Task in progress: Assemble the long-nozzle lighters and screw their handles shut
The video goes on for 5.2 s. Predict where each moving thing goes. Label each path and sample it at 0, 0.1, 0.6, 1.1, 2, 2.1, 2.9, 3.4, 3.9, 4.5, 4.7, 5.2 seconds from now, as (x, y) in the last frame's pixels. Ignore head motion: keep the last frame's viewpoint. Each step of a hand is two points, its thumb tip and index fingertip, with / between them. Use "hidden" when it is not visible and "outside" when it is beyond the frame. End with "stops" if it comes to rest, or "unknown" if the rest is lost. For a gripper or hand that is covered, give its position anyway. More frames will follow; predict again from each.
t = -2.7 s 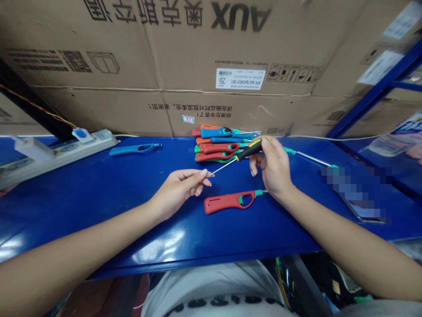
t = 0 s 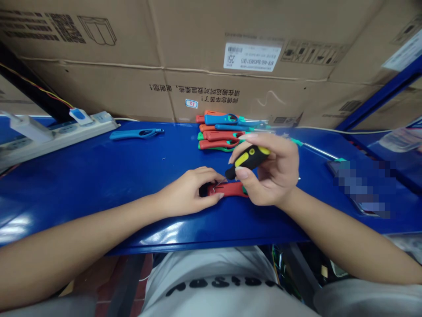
black and yellow screwdriver: (244, 163) (246, 161) (241, 161) (224, 157) (224, 159) (217, 158) (218, 158) (228, 157) (217, 159) (223, 164) (223, 161) (224, 161)
right hand: (236, 175)/(249, 141) (240, 169)/(253, 138) (233, 169)/(240, 139) (219, 175)/(210, 136) (210, 162)/(211, 140) (219, 151)/(203, 135) (219, 152)/(203, 133) (215, 159)/(210, 138) (226, 151)/(198, 140) (225, 157)/(206, 143) (217, 160)/(206, 147) (218, 159)/(209, 142)

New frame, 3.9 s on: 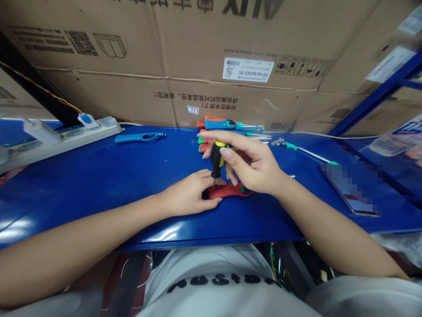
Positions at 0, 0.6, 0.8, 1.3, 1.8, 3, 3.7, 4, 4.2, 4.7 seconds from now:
black and yellow screwdriver: (216, 159) (222, 164) (222, 161) (222, 161) (215, 160) (220, 163) (220, 157) (223, 159) (232, 161) (228, 164)
left hand: (218, 200)/(227, 190) (218, 200)/(227, 189) (218, 200)/(227, 189) (219, 200)/(227, 188) (219, 199)/(227, 189) (218, 199)/(225, 190) (220, 199)/(224, 189) (220, 199)/(221, 192) stops
right hand: (224, 152)/(200, 143) (224, 157)/(207, 146) (217, 160)/(207, 149) (218, 160)/(210, 145) (225, 151)/(200, 145) (218, 162)/(208, 155) (221, 151)/(203, 145) (223, 150)/(203, 136) (207, 168)/(210, 158) (223, 157)/(203, 146)

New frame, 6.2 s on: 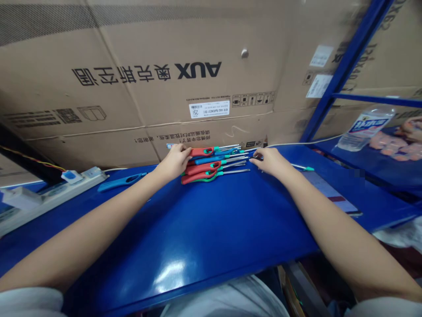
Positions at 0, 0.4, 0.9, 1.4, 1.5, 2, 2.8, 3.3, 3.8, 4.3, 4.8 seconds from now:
black and yellow screwdriver: (258, 159) (252, 165) (253, 167) (252, 164) (251, 163) (252, 169) stops
blue handle shell half: (121, 181) (121, 181) (121, 181) (129, 180) (128, 180) (190, 197) (205, 202) (216, 226) (216, 226) (209, 215) (196, 218)
blue handle shell half: (121, 184) (121, 184) (121, 184) (129, 183) (128, 183) (190, 200) (206, 206) (206, 204) (198, 195) stops
metal nozzle tube with green tip and wires: (294, 166) (294, 166) (294, 166) (294, 166) (294, 166) (294, 166) (294, 166) (294, 166) (288, 157) (282, 148) (254, 158)
left hand: (190, 156)/(193, 155) (192, 152)/(195, 151) (188, 148)/(190, 147) (145, 173)/(136, 172) (141, 177)/(131, 177) (189, 203)/(191, 190) (205, 212)/(204, 194) (205, 211)/(204, 194) (216, 242)/(217, 214) (200, 222)/(207, 214) (192, 214)/(195, 195)
right hand: (251, 159)/(252, 159) (250, 169)/(246, 167) (247, 171)/(246, 168) (250, 162)/(244, 162) (249, 162)/(242, 163) (218, 195)/(212, 184) (222, 200)/(225, 198) (227, 211)/(239, 208) (269, 157)/(268, 156) (283, 156)/(282, 153) (243, 159)/(243, 158)

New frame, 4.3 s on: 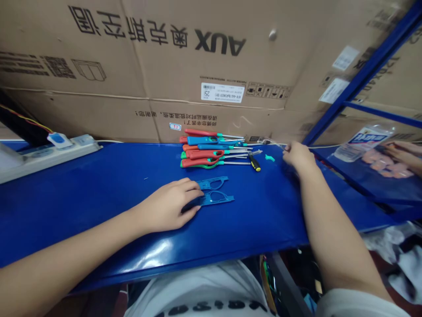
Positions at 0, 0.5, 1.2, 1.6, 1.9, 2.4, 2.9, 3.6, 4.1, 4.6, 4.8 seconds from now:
blue handle shell half: (209, 199) (198, 200) (197, 200) (199, 200) (199, 201) (199, 202) (198, 202) (195, 202) stops
metal nozzle tube with green tip and wires: (285, 147) (260, 151) (223, 192) (226, 198) (226, 199) (225, 199) (220, 199) (218, 196) stops
left hand: (198, 206)/(205, 199) (192, 197)/(196, 178) (196, 185)/(198, 181) (192, 191)/(200, 191) (191, 193)/(198, 195) (190, 196)/(197, 198) (191, 197)/(198, 198) (190, 198)/(196, 199) (193, 196)/(194, 198) (191, 197)/(194, 200) (189, 196)/(196, 199)
right hand: (284, 154)/(284, 152) (249, 150)/(248, 149) (227, 194)/(223, 195) (228, 200)/(229, 201) (230, 198)/(232, 201) (230, 197)/(230, 201) (217, 201)/(221, 199) (211, 204)/(207, 200) stops

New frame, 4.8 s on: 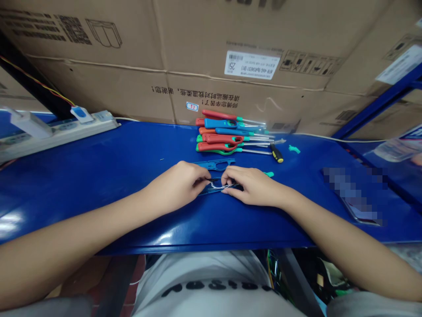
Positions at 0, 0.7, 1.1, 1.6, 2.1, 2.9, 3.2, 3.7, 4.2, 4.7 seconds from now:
right hand: (225, 192)/(225, 187) (224, 192)/(226, 188) (226, 187)/(226, 187) (226, 186)/(227, 187) (224, 190)/(224, 185) (225, 194)/(218, 190) (224, 192)/(221, 185) (224, 189)/(222, 183) (223, 190)/(226, 187) (228, 175)/(228, 177)

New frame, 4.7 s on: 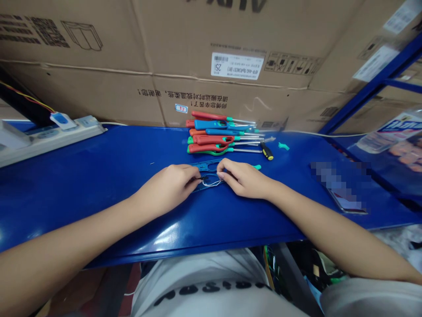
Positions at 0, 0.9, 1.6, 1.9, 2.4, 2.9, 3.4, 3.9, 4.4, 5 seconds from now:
blue handle shell half: (204, 186) (205, 185) (206, 185) (207, 187) (212, 190) (211, 186) stops
metal nozzle tube with green tip and wires: (221, 180) (224, 181) (225, 182) (226, 183) (230, 188) (228, 185) (230, 184) (231, 184) stops
left hand: (199, 181)/(199, 185) (198, 183)/(200, 188) (196, 193)/(198, 187) (199, 194)/(203, 189) (210, 194)/(217, 182) (206, 192)/(211, 186) (205, 191)/(215, 184) (206, 190)/(216, 189) (204, 191)/(216, 189) (202, 190)/(213, 190)
right hand: (219, 176)/(219, 178) (218, 186)/(219, 183) (218, 188)/(220, 183) (217, 189)/(221, 185) (220, 184)/(224, 186) (225, 191)/(226, 187) (223, 189)/(228, 184) (225, 187)/(227, 186) (231, 186)/(224, 189) (235, 184)/(240, 184)

